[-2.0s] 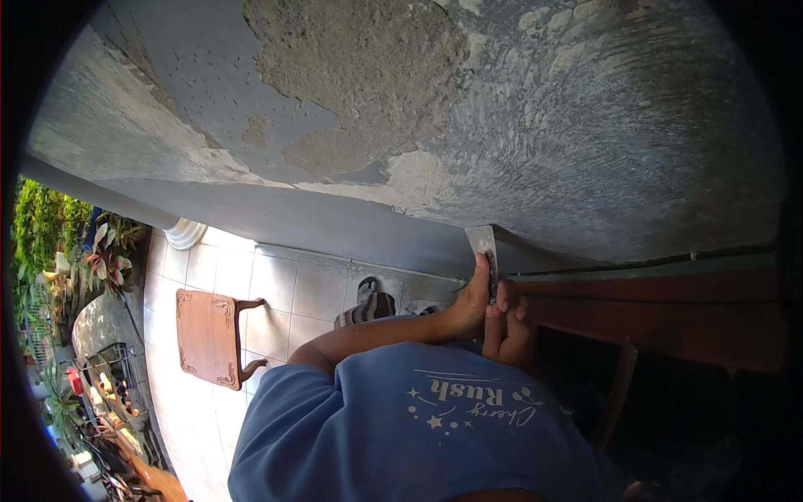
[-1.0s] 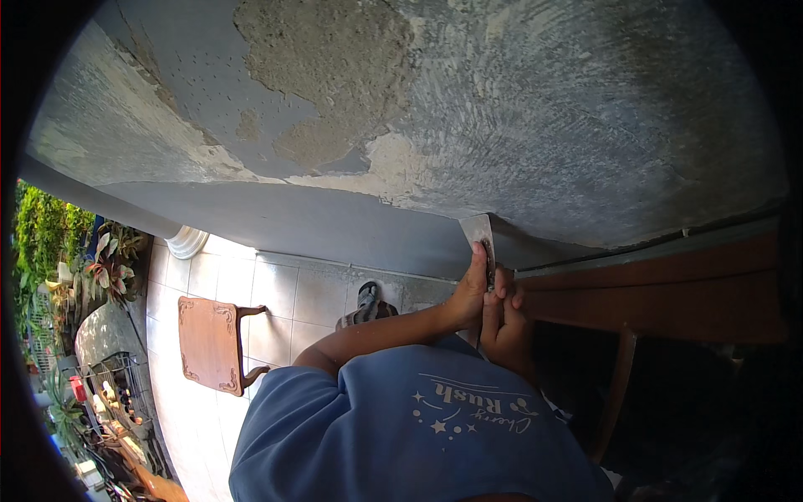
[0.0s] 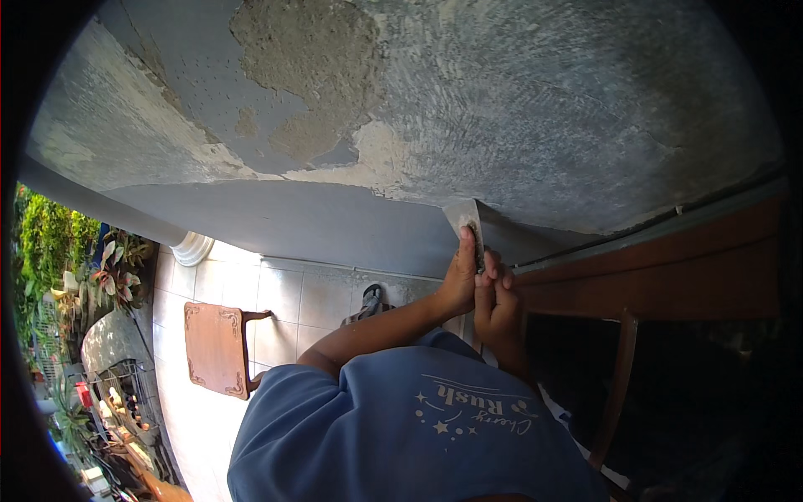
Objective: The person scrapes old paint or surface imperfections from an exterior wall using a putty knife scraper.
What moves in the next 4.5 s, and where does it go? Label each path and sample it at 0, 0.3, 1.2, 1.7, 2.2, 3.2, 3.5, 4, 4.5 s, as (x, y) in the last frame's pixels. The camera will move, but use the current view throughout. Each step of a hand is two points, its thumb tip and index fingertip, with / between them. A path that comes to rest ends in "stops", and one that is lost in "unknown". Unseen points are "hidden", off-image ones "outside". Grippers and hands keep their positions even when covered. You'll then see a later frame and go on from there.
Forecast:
metal putty knife: (472, 228) (468, 229) (452, 223) (469, 228) (469, 229) (451, 226) (470, 233) (467, 228) (470, 227)
left hand: (461, 228)/(487, 275) (457, 231)/(482, 279) (440, 225)/(474, 269) (456, 230)/(486, 276) (453, 232)/(487, 275) (449, 233)/(476, 268) (463, 241)/(489, 284) (462, 237)/(483, 280) (463, 232)/(483, 278)
right hand: (485, 281)/(484, 264) (476, 285)/(477, 271) (468, 275)/(471, 260) (480, 282)/(483, 267) (472, 286)/(479, 277) (465, 275)/(475, 252) (479, 287)/(490, 273) (478, 283)/(484, 272) (475, 279)/(481, 268)

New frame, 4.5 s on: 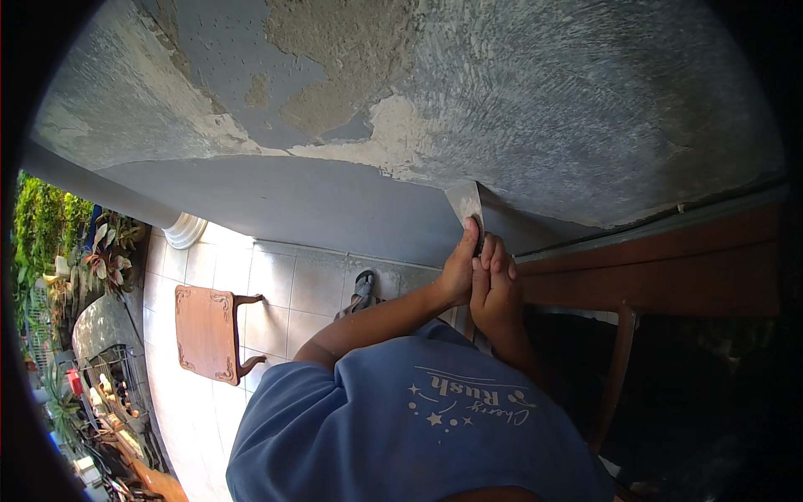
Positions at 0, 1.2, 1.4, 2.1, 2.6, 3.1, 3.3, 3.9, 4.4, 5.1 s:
metal putty knife: (472, 212) (469, 210) (468, 211) (472, 216) (479, 214) (454, 211) (460, 212) (461, 214) (470, 215) (467, 210)
left hand: (465, 218)/(483, 264) (463, 214)/(481, 258) (461, 217)/(481, 262) (461, 221)/(478, 266) (468, 217)/(490, 264) (444, 215)/(469, 260) (451, 219)/(478, 265) (451, 220)/(476, 268) (457, 216)/(476, 266) (458, 213)/(476, 261)

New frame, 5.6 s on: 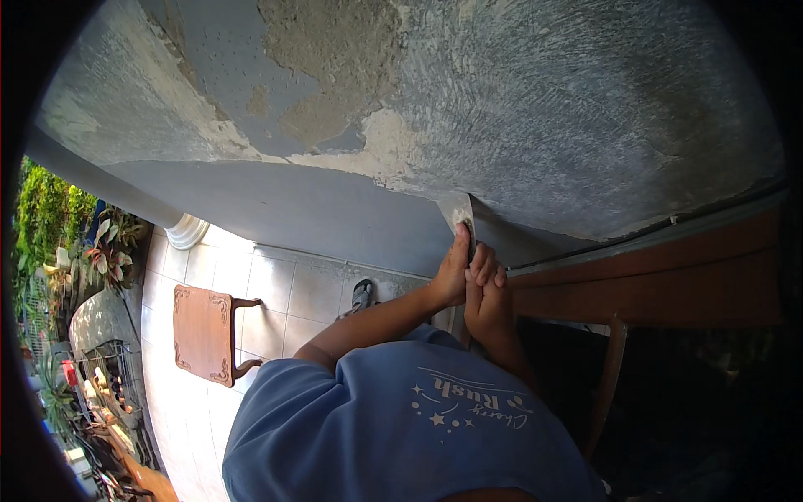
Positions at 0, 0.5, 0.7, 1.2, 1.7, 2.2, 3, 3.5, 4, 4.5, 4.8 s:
metal putty knife: (463, 222) (458, 222) (459, 224) (460, 226) (463, 228) (465, 226) (460, 221) (419, 208) (464, 226) (426, 216) (465, 229)
left hand: (454, 225)/(472, 272) (445, 224)/(464, 272) (449, 224)/(463, 274) (444, 226)/(460, 276) (452, 228)/(465, 278) (450, 225)/(465, 275) (448, 221)/(463, 269) (413, 213)/(439, 256) (452, 224)/(470, 279) (416, 220)/(445, 266) (449, 229)/(467, 282)
right hand: (470, 276)/(471, 268) (464, 277)/(465, 267) (461, 272)/(463, 263) (459, 280)/(462, 272) (465, 281)/(466, 274) (466, 278)/(468, 270) (463, 270)/(466, 264) (441, 259)/(445, 253) (469, 283)/(470, 279) (450, 272)/(452, 257) (469, 288)/(472, 274)

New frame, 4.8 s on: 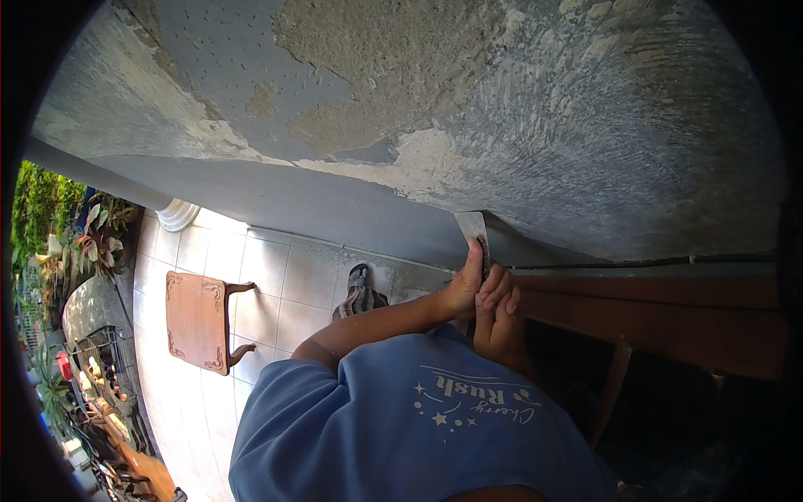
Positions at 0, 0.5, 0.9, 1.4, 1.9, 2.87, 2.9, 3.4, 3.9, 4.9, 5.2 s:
left hand: (462, 237)/(477, 293) (459, 228)/(474, 281) (451, 228)/(463, 284) (455, 225)/(468, 280) (459, 229)/(473, 285) (464, 229)/(474, 286) (463, 229)/(474, 286) (463, 222)/(482, 276) (469, 225)/(483, 282) (464, 231)/(474, 287) (464, 224)/(477, 278)
right hand: (479, 299)/(482, 284) (479, 286)/(479, 275) (466, 290)/(468, 283) (470, 287)/(472, 274) (475, 291)/(476, 276) (479, 292)/(481, 281) (478, 293)/(480, 282) (485, 282)/(484, 271) (486, 290)/(486, 277) (475, 293)/(477, 282) (479, 283)/(476, 272)

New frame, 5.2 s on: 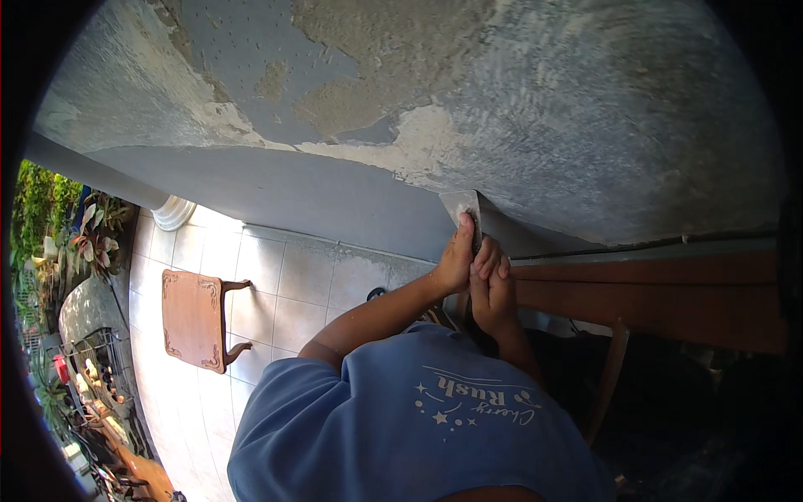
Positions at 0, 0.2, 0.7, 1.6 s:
metal putty knife: (468, 215) (472, 216) (465, 217) (456, 200)
left hand: (459, 212)/(472, 266) (459, 214)/(472, 270) (455, 211)/(463, 266) (445, 199)/(464, 252)
right hand: (474, 270)/(472, 260) (476, 276)/(473, 262) (464, 270)/(462, 260) (463, 258)/(461, 247)

